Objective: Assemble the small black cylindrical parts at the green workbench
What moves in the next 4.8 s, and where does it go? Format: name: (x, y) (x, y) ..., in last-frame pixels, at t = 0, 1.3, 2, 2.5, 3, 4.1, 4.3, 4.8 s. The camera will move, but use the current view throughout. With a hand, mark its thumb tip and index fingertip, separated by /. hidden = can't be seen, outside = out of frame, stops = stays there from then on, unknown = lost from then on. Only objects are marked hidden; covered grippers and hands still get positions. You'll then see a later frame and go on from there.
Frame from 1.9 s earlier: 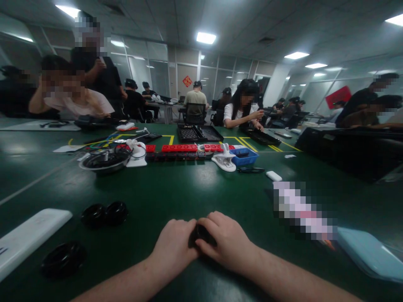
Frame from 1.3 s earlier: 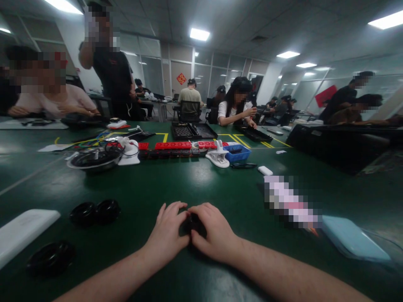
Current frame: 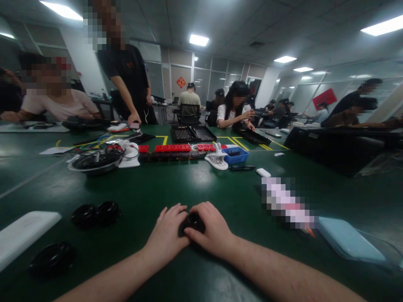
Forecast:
right hand: (189, 230)/(189, 215) (189, 231)/(188, 211) (195, 229)/(189, 208) (193, 229)/(191, 205) (192, 229)/(193, 200) (191, 230)/(191, 205) (194, 230)/(190, 206) (194, 228)/(190, 210)

